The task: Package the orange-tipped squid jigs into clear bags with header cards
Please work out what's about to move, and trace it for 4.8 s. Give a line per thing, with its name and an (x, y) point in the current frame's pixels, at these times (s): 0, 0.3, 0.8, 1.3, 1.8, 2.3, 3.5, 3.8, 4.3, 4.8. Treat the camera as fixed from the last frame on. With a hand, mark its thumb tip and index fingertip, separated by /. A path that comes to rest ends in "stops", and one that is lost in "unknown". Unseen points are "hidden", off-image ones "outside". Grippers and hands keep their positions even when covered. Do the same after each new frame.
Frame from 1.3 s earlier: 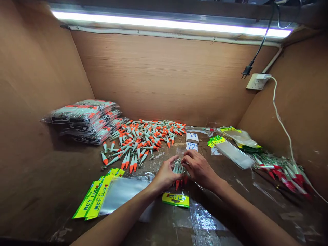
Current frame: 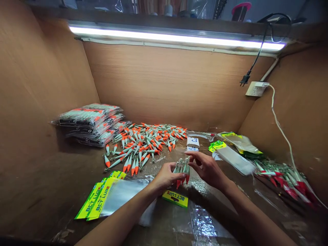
clear bag with yellow header card: (178, 185) (177, 183) (178, 183) (178, 182) (178, 184) (177, 184) (182, 182) stops
left hand: (189, 175)/(185, 173) (188, 174)/(185, 172) (188, 173)/(186, 173) (187, 173)/(183, 169) (187, 174)/(184, 170) (186, 172)/(183, 172) (172, 153)/(184, 162) (173, 154)/(184, 163) (177, 160)/(184, 161) (181, 178)/(178, 171)
right hand: (191, 163)/(186, 154) (191, 164)/(186, 151) (191, 164)/(187, 151) (192, 160)/(186, 156) (191, 161)/(185, 156) (191, 161)/(185, 157) (197, 158)/(190, 149) (197, 157)/(190, 149) (197, 157)/(190, 149) (198, 163)/(193, 160)

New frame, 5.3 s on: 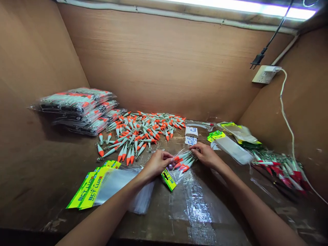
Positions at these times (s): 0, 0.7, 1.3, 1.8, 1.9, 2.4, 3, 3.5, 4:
orange-tipped squid jig: (181, 156) (183, 157) (192, 151) (187, 157) (186, 157) (180, 146) stops
orange-tipped squid jig: (183, 159) (186, 159) (195, 153) (187, 160) (187, 159) (183, 146) stops
left hand: (177, 160)/(177, 162) (175, 159)/(175, 160) (169, 158)/(172, 155) (181, 161)/(183, 161) (181, 159)/(182, 161) (180, 153)/(179, 152) (182, 155)/(181, 154) stops
right hand: (193, 150)/(188, 149) (193, 157)/(191, 154) (203, 149)/(202, 149) (196, 155)/(195, 156) (196, 152)/(192, 148) (184, 149)/(184, 155) stops

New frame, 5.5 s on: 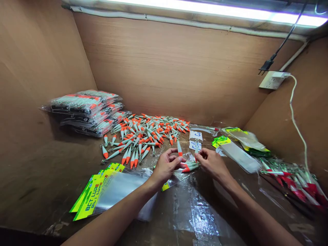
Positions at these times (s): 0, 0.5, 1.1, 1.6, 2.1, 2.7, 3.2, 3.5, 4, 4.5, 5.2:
clear bag with yellow header card: (177, 176) (177, 176) (177, 176) (177, 176) (177, 176) (179, 170) (200, 191) (200, 191) (200, 191) (200, 191) (195, 185)
white paper sleeve with blue lettering: (196, 140) (196, 140) (196, 140) (196, 140) (196, 140) (196, 140) (196, 140) (196, 140) (192, 133) (182, 159) (170, 145)
orange-tipped squid jig: (179, 149) (188, 154) (191, 153) (192, 153) (186, 155) (201, 152) (220, 141) (222, 141) (220, 133) (192, 157) (173, 151)
orange-tipped squid jig: (196, 154) (192, 158) (324, 202) outside outside stops
orange-tipped squid jig: hidden hidden hidden hidden (189, 162) (186, 163) (195, 171) stops
orange-tipped squid jig: hidden hidden (193, 164) (193, 164) (193, 164) (191, 166) (199, 170) stops
orange-tipped squid jig: (190, 168) (190, 168) (190, 168) (190, 168) (190, 168) (192, 169) (203, 171) stops
left hand: (185, 157)/(180, 152) (190, 163)/(188, 159) (192, 164)/(192, 160) (188, 160)/(187, 156) (179, 162)/(177, 153) (181, 176)/(182, 162) (180, 151)/(189, 144) (195, 136)/(207, 138) (187, 142)/(190, 126) (176, 169)/(180, 149) (166, 154)/(162, 139)
right hand: (195, 155)/(198, 161) (187, 159)/(185, 157) outside/(327, 204) outside (212, 161)/(208, 160) (208, 155)/(200, 152) (221, 142)/(221, 136) (223, 140)/(223, 140) (232, 135)/(226, 135) (199, 159)/(196, 157) (197, 215)/(192, 204)

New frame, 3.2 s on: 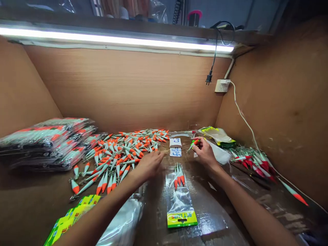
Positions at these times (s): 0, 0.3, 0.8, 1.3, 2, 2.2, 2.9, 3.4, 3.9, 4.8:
clear bag with yellow header card: (180, 200) (180, 200) (180, 200) (180, 200) (176, 194) (175, 189) (198, 153) stops
white paper sleeve with blue lettering: (175, 147) (176, 148) (168, 143) (161, 171) (149, 159) (148, 159) (150, 163) (154, 168) (164, 177) (163, 184)
orange-tipped squid jig: (193, 144) (195, 144) (190, 138) (167, 167) (152, 165) (151, 164) (153, 171) (155, 176) (165, 186) (164, 194)
orange-tipped squid jig: (176, 179) (176, 179) (176, 179) (176, 179) (176, 179) (175, 178) (174, 168) (174, 168) (174, 168) (175, 164)
orange-tipped squid jig: (179, 176) (179, 176) (179, 176) (179, 176) (178, 177) (177, 177) (170, 166) (173, 160) (167, 170) (162, 188)
orange-tipped squid jig: (182, 176) (182, 176) (182, 176) (182, 176) (182, 176) (182, 176) (181, 156) stops
left hand: (160, 163)/(167, 154) (174, 144)/(185, 144) (164, 153)/(164, 137) (156, 184)/(157, 162) (145, 171)/(139, 156) (144, 170)/(138, 155) (147, 176)/(141, 159) (150, 181)/(146, 164) (157, 189)/(157, 168) (155, 196)/(159, 173)
right hand: (194, 145)/(193, 140) (195, 143)/(196, 143) (198, 138)/(195, 139) (174, 167)/(172, 166) (180, 225)/(174, 215) (182, 201)/(176, 204) (218, 161)/(205, 155) (179, 160)/(179, 162) (176, 170)/(177, 171) (179, 166)/(181, 167)

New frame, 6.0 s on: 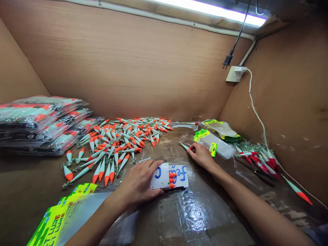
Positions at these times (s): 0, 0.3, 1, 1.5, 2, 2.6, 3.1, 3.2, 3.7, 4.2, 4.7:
white paper sleeve with blue lettering: (169, 176) (169, 177) (169, 177) (169, 177) (169, 178) (169, 177) (170, 183) (170, 182) (169, 184) (167, 183) (163, 183)
orange-tipped squid jig: (172, 187) (172, 186) (172, 186) (172, 187) (171, 187) (174, 186) (172, 193) (171, 193) (170, 194) (171, 193) hidden
orange-tipped squid jig: (172, 176) (171, 176) (172, 175) (172, 176) (171, 176) (173, 176) (172, 185) (170, 186) (168, 188) (170, 185) hidden
orange-tipped squid jig: (172, 181) (171, 181) (171, 180) (171, 181) (170, 181) (172, 182) (168, 191) (166, 192) (162, 194) (166, 191) hidden
orange-tipped squid jig: (186, 148) (181, 146) (177, 151) (177, 151) (177, 151) (173, 170) (172, 177) (172, 177) (170, 179) (171, 177) hidden
orange-tipped squid jig: hidden hidden hidden hidden hidden hidden hidden hidden (149, 125) (172, 147) (163, 163)
left hand: (163, 188)/(165, 163) (161, 191)/(164, 164) (161, 191)/(165, 165) (161, 191)/(164, 165) (161, 192)/(164, 165) (164, 193)/(165, 165) (168, 205)/(165, 166) (168, 207)/(165, 166) (166, 204)/(163, 165) (162, 174)/(159, 159) (165, 166)/(168, 161)
right hand: (189, 150)/(190, 150) (185, 150)/(186, 151) (181, 156)/(181, 157) (180, 158)/(182, 157) (181, 156)/(181, 158) (174, 172)/(173, 172) (165, 141)/(162, 142) (156, 131)/(155, 133) (149, 128)/(150, 126) (182, 146)/(182, 143) (173, 166)/(171, 164)

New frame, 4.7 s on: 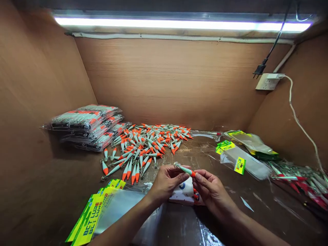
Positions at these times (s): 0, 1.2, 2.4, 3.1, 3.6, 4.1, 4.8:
white paper sleeve with blue lettering: (186, 192) (186, 192) (191, 186) (195, 189) (196, 189) (196, 188) (198, 187)
orange-tipped squid jig: hidden hidden (196, 196) (202, 200) (202, 200) (202, 200) (205, 198)
orange-tipped squid jig: hidden hidden (196, 186) (202, 190) (202, 190) (202, 189) (203, 187)
orange-tipped squid jig: hidden hidden (196, 191) (202, 195) stops
orange-tipped squid jig: (187, 171) (188, 172) (205, 176) (201, 180) (201, 179) (203, 180) (201, 177)
left hand: (189, 175)/(191, 169) (185, 169)/(190, 183) (180, 200)/(184, 168) (187, 203)/(191, 177) (188, 203)/(192, 177) (188, 201)/(192, 178) (193, 206)/(196, 180)
right hand: (197, 175)/(195, 174) (191, 183)/(188, 183) (213, 177)/(211, 178) (204, 179)/(205, 180) (204, 180)/(203, 179) (206, 180)/(209, 181) (218, 163)/(218, 156)

